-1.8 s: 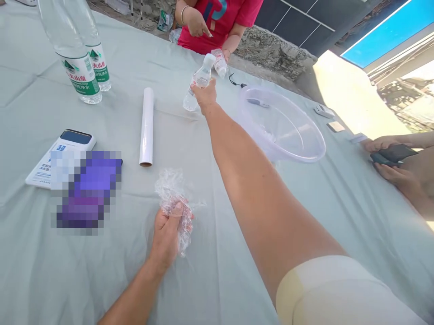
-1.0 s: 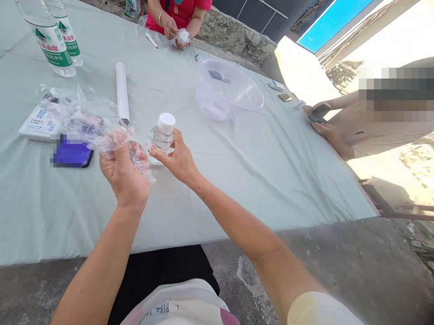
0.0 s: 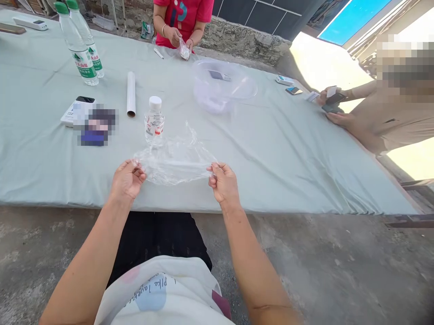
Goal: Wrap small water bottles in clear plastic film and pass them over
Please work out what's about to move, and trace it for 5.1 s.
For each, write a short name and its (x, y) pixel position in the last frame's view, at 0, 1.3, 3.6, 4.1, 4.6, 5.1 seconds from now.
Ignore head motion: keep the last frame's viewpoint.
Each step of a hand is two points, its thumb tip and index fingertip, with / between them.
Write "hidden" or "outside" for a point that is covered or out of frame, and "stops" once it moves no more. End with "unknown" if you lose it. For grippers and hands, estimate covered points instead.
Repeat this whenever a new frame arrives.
small water bottle with red and white label: (155, 123) (155, 123) (213, 170) (124, 126) (158, 145) (185, 161)
sheet of clear plastic film: (176, 162) (176, 163) hidden (173, 151) (160, 150) (160, 150)
left hand: (140, 161)/(134, 161) (161, 197)/(155, 164) (224, 164)/(222, 160) (136, 126)/(136, 124) unknown
right hand: (211, 162)/(214, 167) (186, 169)/(193, 151) unknown

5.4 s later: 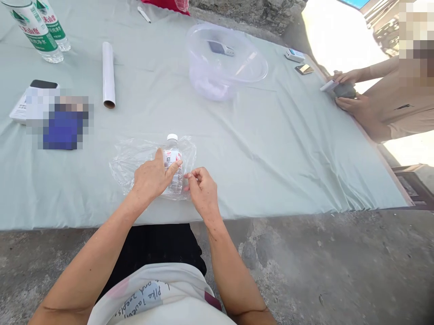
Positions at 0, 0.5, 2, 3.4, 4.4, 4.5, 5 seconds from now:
small water bottle with red and white label: (173, 165) (165, 165) (177, 156) (170, 156) (185, 155) (180, 156) (168, 158)
sheet of clear plastic film: (146, 164) (147, 170) (156, 160) (155, 157) (169, 157) (167, 155) (157, 159)
left hand: (178, 161)/(166, 162) (152, 144)/(155, 143) (162, 125)/(159, 120) (143, 160)/(143, 162) (149, 195)/(156, 203) (147, 197)/(156, 204) (145, 169)/(151, 166)
right hand: (189, 173)/(188, 178) (162, 185)/(168, 166) (184, 181)/(180, 168) (175, 165)/(176, 152) (190, 157)/(190, 149) (183, 159)/(186, 148) (161, 169)/(166, 152)

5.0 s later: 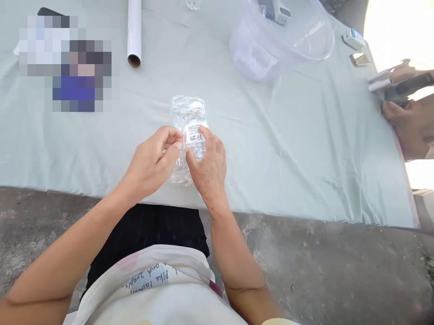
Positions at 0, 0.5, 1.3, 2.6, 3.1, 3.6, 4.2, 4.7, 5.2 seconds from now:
small water bottle with red and white label: (195, 137) (190, 142) (161, 136) outside outside stops
sheet of clear plastic film: (186, 135) (185, 149) (162, 134) outside outside stops
sheet of clear plastic film: hidden hidden hidden hidden hidden (270, 55) outside (170, 88) (188, 102)
left hand: (177, 145)/(182, 143) (202, 100)/(190, 116) (154, 135)/(153, 124) (171, 108)/(171, 98) (173, 112)/(175, 107) (174, 113)/(177, 113) (173, 104)/(175, 106) (175, 101)/(176, 109) (191, 113)/(182, 118)
right hand: (189, 149)/(198, 129) (180, 162)/(189, 136) (148, 189)/(139, 191) outside outside (261, 51)/(265, 45) outside (179, 124)/(178, 122) (205, 124)/(205, 128)

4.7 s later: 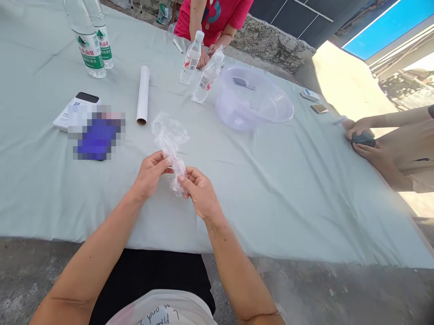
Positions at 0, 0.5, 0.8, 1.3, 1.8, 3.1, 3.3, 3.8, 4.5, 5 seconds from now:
small water bottle with red and white label: (192, 59) (192, 59) (192, 59) (192, 59) (192, 59) (213, 89) (217, 94) (206, 188) (205, 185) (195, 183)
sheet of clear plastic film: (171, 149) (185, 161) (186, 179) (189, 182) (180, 177) (176, 173) (176, 177) (178, 181) stops
left hand: (175, 159)/(175, 163) (188, 169)/(180, 172) (161, 180)/(151, 179) (151, 179)/(157, 174) (171, 205)/(173, 171) (173, 204)/(174, 171) (169, 202)/(175, 171) (169, 199)/(171, 171) (210, 200)/(211, 190) (189, 187)/(193, 184)
right hand: (178, 177)/(177, 172) (199, 177)/(200, 177) (221, 178)/(217, 181) (227, 179)/(231, 171) (202, 203)/(202, 178) unknown

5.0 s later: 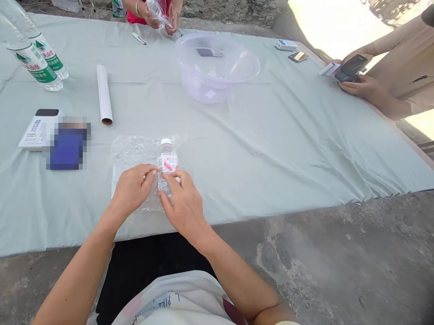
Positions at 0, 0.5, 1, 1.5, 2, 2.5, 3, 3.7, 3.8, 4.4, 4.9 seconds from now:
small water bottle with red and white label: (167, 167) (161, 168) (158, 171) (135, 173) (101, 176) (134, 190) (159, 156) (150, 67) (154, 66) stops
sheet of clear plastic film: (144, 170) (146, 173) (148, 179) (138, 180) (109, 183) (136, 191) (156, 157) (150, 67) (154, 66) stops
sheet of clear plastic film: hidden hidden hidden hidden hidden hidden hidden (210, 76) (210, 76) (202, 70) (216, 57)
left hand: (157, 171)/(164, 168) (163, 149)/(171, 148) (148, 152)/(153, 139) (128, 164)/(131, 148) (82, 177)/(82, 166) (118, 204)/(112, 188) (106, 134)/(113, 135) (146, 143)/(142, 127) (147, 145)/(143, 129) (147, 143)/(145, 133) (145, 142)/(147, 137)
right hand: (163, 190)/(163, 177) (153, 198)/(151, 180) (162, 191)/(160, 180) (130, 189)/(132, 172) (92, 183)/(84, 181) (144, 150)/(137, 148) (172, 146)/(175, 154) (147, 79)/(166, 72) (152, 87)/(165, 73) (191, 51)/(194, 54) (219, 30)/(212, 51)

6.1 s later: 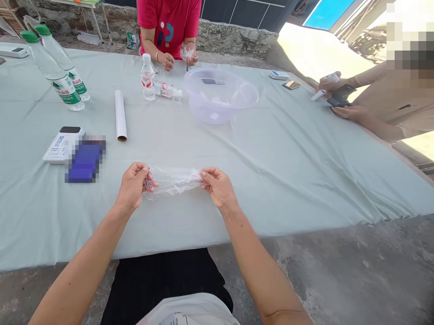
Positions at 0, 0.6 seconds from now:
sheet of clear plastic film: (174, 180) (163, 189)
left hand: (149, 166)/(145, 169) (139, 183)/(135, 185)
right hand: (200, 171)/(203, 172) (188, 183)/(190, 176)

